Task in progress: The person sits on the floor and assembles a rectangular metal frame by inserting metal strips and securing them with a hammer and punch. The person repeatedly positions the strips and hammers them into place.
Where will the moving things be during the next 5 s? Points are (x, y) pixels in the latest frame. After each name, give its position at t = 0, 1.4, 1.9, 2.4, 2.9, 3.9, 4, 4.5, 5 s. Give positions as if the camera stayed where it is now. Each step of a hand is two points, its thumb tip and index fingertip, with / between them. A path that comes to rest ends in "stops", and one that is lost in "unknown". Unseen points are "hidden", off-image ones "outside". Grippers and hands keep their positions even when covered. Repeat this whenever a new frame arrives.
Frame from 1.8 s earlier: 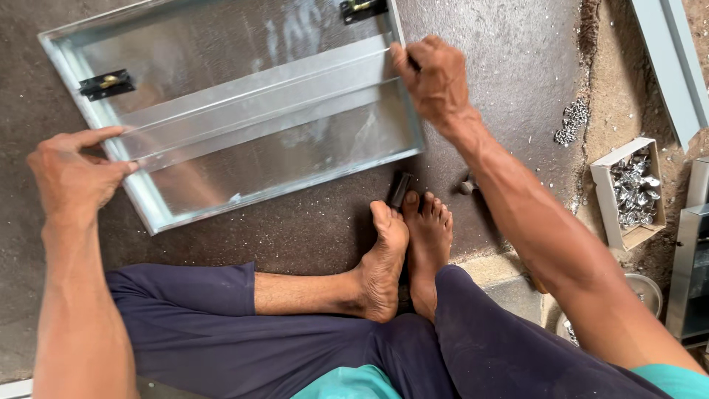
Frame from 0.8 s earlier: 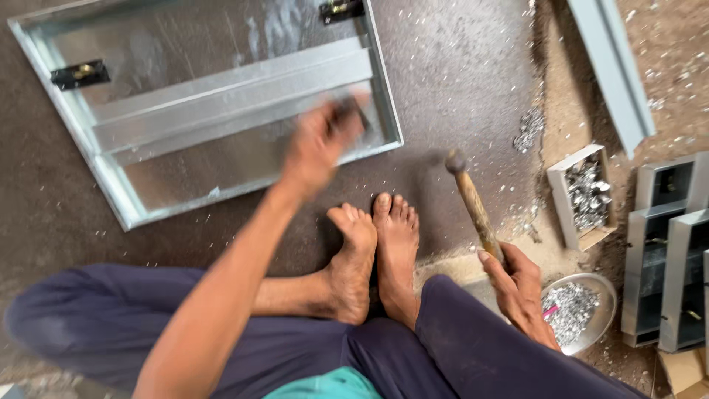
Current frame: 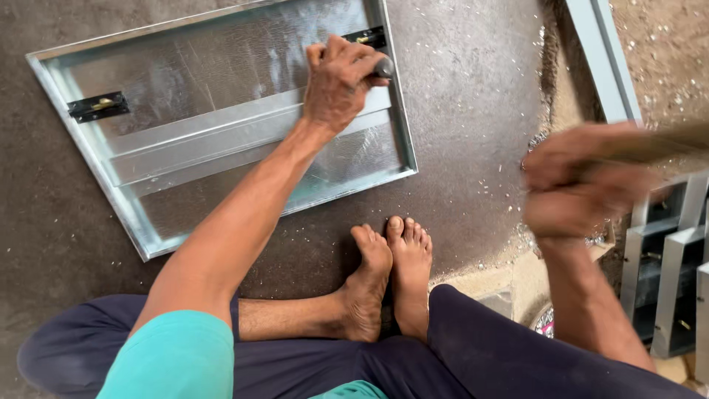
shallow metal tray with two latches: (233, 122) (242, 118) (247, 113) (241, 121) (234, 120) (266, 120) (274, 115) stops
ribbed metal strip: (249, 133) (248, 130) (258, 123) (245, 126) (247, 122) (286, 122) stops
wooden-handled ball-peen hammer: (654, 146) (477, 209) (477, 209) (477, 209) (477, 209) hidden hidden (497, 185) (505, 156)
short steel punch: (382, 69) hidden (100, 177) (91, 192) (72, 243) (132, 227) (117, 232) (403, 61) (414, 90)
left hand: (391, 77)/(387, 59) (134, 189)/(113, 164) (137, 175)/(112, 149) (129, 186)/(104, 169) (98, 214)/(93, 220) (168, 217)/(138, 221) (143, 214)/(117, 216) (405, 67)/(409, 45) (414, 93)/(421, 78)
right hand: (607, 168)/(561, 178) (528, 146)/(534, 142) (531, 132)/(532, 131) (535, 132)/(537, 135) (545, 112)/(546, 118) (423, 112)/(431, 102) (437, 132)/(449, 118) (499, 240)/(494, 241) (500, 235)/(481, 238)

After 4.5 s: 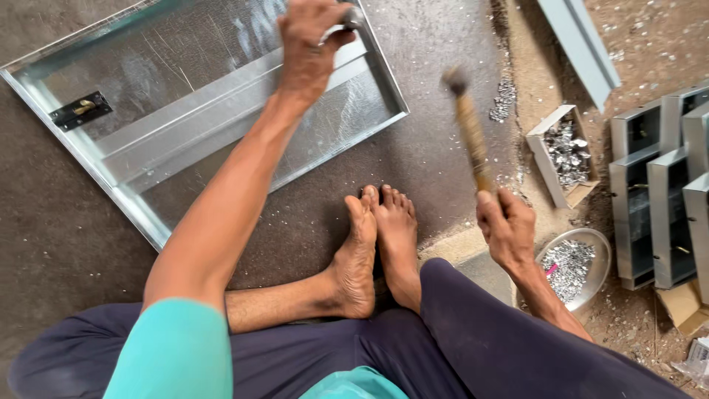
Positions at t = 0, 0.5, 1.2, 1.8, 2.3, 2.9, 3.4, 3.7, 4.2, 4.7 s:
shallow metal tray with two latches: (216, 111) (216, 111) (216, 111) (216, 111) (216, 111) (216, 111) (249, 51) (180, 57) (251, 67) (258, 57)
ribbed metal strip: (227, 116) (227, 116) (227, 116) (227, 116) (227, 116) (227, 116) (250, 57) (254, 63) (260, 72) (253, 49)
wooden-handled ball-peen hammer: (471, 139) (472, 103) (581, 126) (498, 108) (421, 150) (446, 187) stops
short steel punch: (349, 21) (369, 56) outside (226, 85) (224, 18) (221, 167) (213, 122) (226, 131) (243, 142) (188, 87)
left hand: (355, 31)/(353, 6) (372, 59)/(376, 42) (339, 7)/outside (247, 81)/(241, 84) (232, 6)/(226, 16) (232, 169)/(224, 166) (218, 129)/(221, 132) (155, 53)/(128, 51) (267, 154)/(244, 148) (257, 122)/(209, 105)
right hand: (482, 195)/(479, 198) (481, 186)/(464, 195) (504, 134)/(484, 144) (507, 180)/(489, 195) (434, 194)/(434, 203) (493, 113)/(495, 110) (438, 124)/(430, 109) (301, 87)/(305, 81) (358, 152)/(353, 140) (343, 130)/(346, 85)

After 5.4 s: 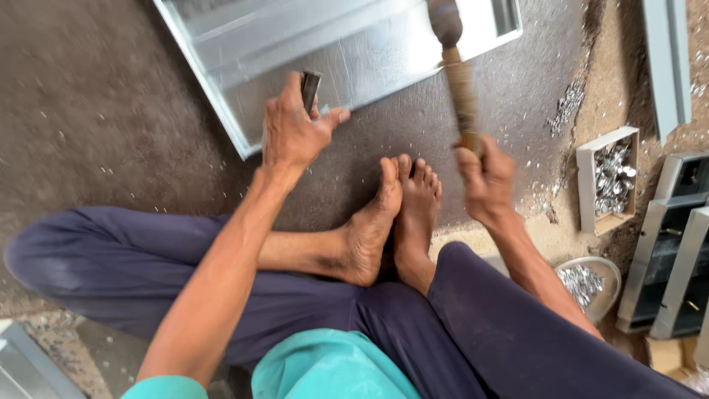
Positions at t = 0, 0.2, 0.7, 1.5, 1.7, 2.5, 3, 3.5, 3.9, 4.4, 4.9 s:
shallow metal tray with two latches: (338, 22) (333, 16) outside outside outside outside outside outside (249, 17) (224, 19) (200, 46)
ribbed metal strip: (338, 28) (338, 20) outside outside outside outside outside (293, 14) (250, 28) (233, 21) (206, 45)
wooden-handled ball-peen hammer: (459, 83) (421, 76) (481, 45) (448, 76) (664, 112) (521, 34) (483, 163) (492, 165) stops
short steel punch: (309, 91) (312, 91) outside (371, 23) (375, 22) outside outside (332, 89) (336, 164) (285, 114) (271, 132)
left hand: (349, 115)/(316, 105) (350, 112)/(317, 101) (360, 6)/outside (382, 29)/(392, 11) (385, 28)/(395, 17) outside outside outside (357, 182)/(331, 157) (316, 135)/(289, 110) (298, 154)/(274, 131)
right hand: (464, 153)/(462, 150) (437, 134)/(441, 148) (491, 129)/(476, 150) (473, 134)/(470, 165) (527, 149)/(505, 150) (473, 131)/(467, 137) (484, 198)/(485, 205) (448, 52)/(452, 24) (379, 114)/(379, 95) (555, 92)/(558, 94) (561, 79)/(559, 79)

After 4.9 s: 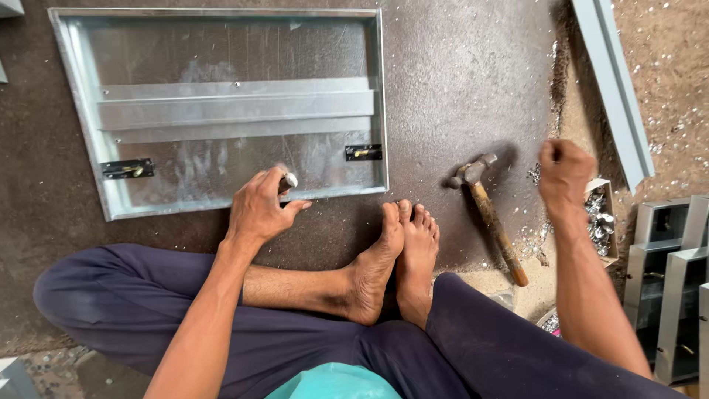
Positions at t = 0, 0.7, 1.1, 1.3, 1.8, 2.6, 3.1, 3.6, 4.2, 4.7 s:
shallow metal tray with two latches: (230, 111) (236, 113) (260, 104) (260, 104) (260, 104) (260, 104) (260, 104) (252, 98) (282, 97) (286, 96)
ribbed metal strip: (236, 110) (244, 111) (268, 103) (268, 103) (268, 103) (268, 103) (268, 103) (260, 97) (292, 91) (294, 97)
wooden-handled ball-peen hammer: (492, 222) (492, 222) (492, 222) (492, 222) (449, 134) (473, 188) (487, 220) (490, 225) (490, 225) (527, 159)
short steel punch: (287, 184) (287, 185) (306, 172) (304, 81) (369, 35) (362, 26) (361, 32) (380, 170) (416, 156) (422, 60)
left hand: (310, 204)/(289, 184) (309, 206)/(291, 183) (330, 191)/(310, 172) (329, 88)/(324, 88) (385, 43)/(374, 22) (382, 19)/(366, 6) (378, 48)/(373, 48) (390, 180)/(375, 165) (419, 169)/(406, 155) (431, 65)/(433, 42)
right hand: (545, 141)/(542, 141) (379, 96)/(390, 107) (416, 119)/(427, 108) (477, 223)/(508, 209) (457, 187)/(449, 195) (626, 139)/(585, 145) (491, 249)/(497, 254) (529, 156)/(529, 154) (490, 198)/(505, 187) (510, 221)/(498, 222)

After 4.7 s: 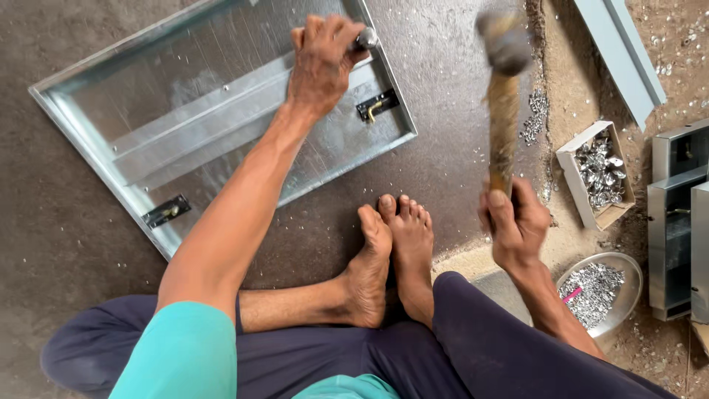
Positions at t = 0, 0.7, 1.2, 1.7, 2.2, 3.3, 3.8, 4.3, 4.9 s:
shallow metal tray with two latches: (233, 116) (233, 116) (233, 116) (233, 116) (269, 73) (299, 98) (302, 82) (292, 68) (292, 68)
ribbed metal strip: (241, 114) (241, 114) (241, 114) (241, 114) (270, 68) (291, 98) (291, 81) (289, 69) (289, 69)
wooden-handled ball-peen hammer: (503, 122) (544, 173) (472, 123) (485, 191) (494, 192) (492, 114) (399, 93) (387, 95) (447, 118)
short steel punch: (364, 40) (381, 72) (329, 10) (234, 196) (254, 144) (287, 157) (286, 153) (245, 130) (304, 75)
left hand: (376, 43)/(372, 18) (384, 72)/(384, 63) (345, 4)/outside (258, 180)/(251, 176) (254, 152)/(260, 155) (325, 170)/(289, 164) (324, 169)/(289, 161) (276, 128)/(260, 122) (310, 76)/(306, 42)
right hand: (494, 194)/(484, 195) (508, 175)/(489, 190) (477, 149)/(469, 169) (513, 203)/(517, 191) (500, 132)/(497, 129) (493, 185)/(488, 188) (420, 164)/(421, 174) (409, 160)/(419, 176) (439, 155)/(434, 167)

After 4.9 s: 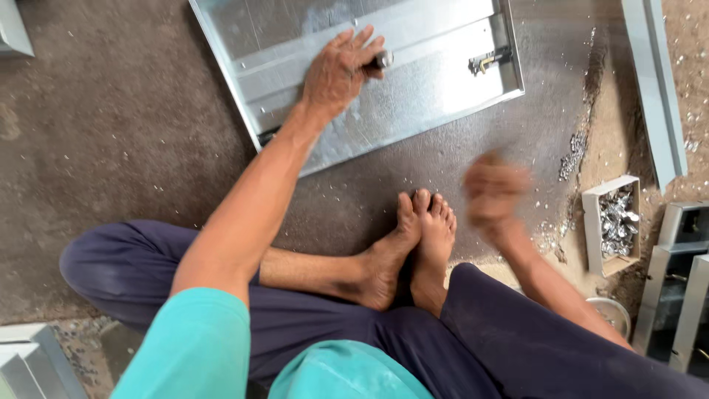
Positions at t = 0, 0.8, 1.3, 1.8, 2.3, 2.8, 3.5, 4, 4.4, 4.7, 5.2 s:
shallow metal tray with two latches: (360, 55) (360, 55) (360, 55) (350, 48) (649, 138) outside hidden hidden hidden hidden hidden
ribbed metal strip: (366, 55) (366, 55) (366, 55) (356, 49) outside outside hidden hidden hidden hidden hidden
wooden-handled ball-peen hammer: (504, 133) (466, 135) (422, 121) (497, 192) (501, 199) (501, 199) (501, 199) (501, 199) (491, 170) (497, 207) (502, 228)
short steel punch: (380, 61) outside outside (433, 157) stops
shallow metal tray with two latches: hidden hidden hidden hidden hidden hidden hidden hidden hidden outside (344, 30)
ribbed metal strip: (656, 86) (656, 86) (656, 86) (656, 86) (656, 86) (656, 86) (656, 86) (656, 86) (656, 86) (656, 86) (663, 67)
left hand: (386, 63)/(393, 31) outside outside (382, 159)/(372, 130) (662, 288)/outside (546, 189)/(559, 174) (374, 93)/(377, 55) outside unknown
right hand: (496, 161)/(483, 174) (471, 163)/(465, 173) (458, 174)/(448, 176) (471, 177)/(478, 164) (651, 241)/(681, 223) outside (573, 213)/(577, 207) (362, 179)/(364, 159) (488, 188)/(504, 165) (499, 214)/(505, 197) (682, 74)/(680, 68)

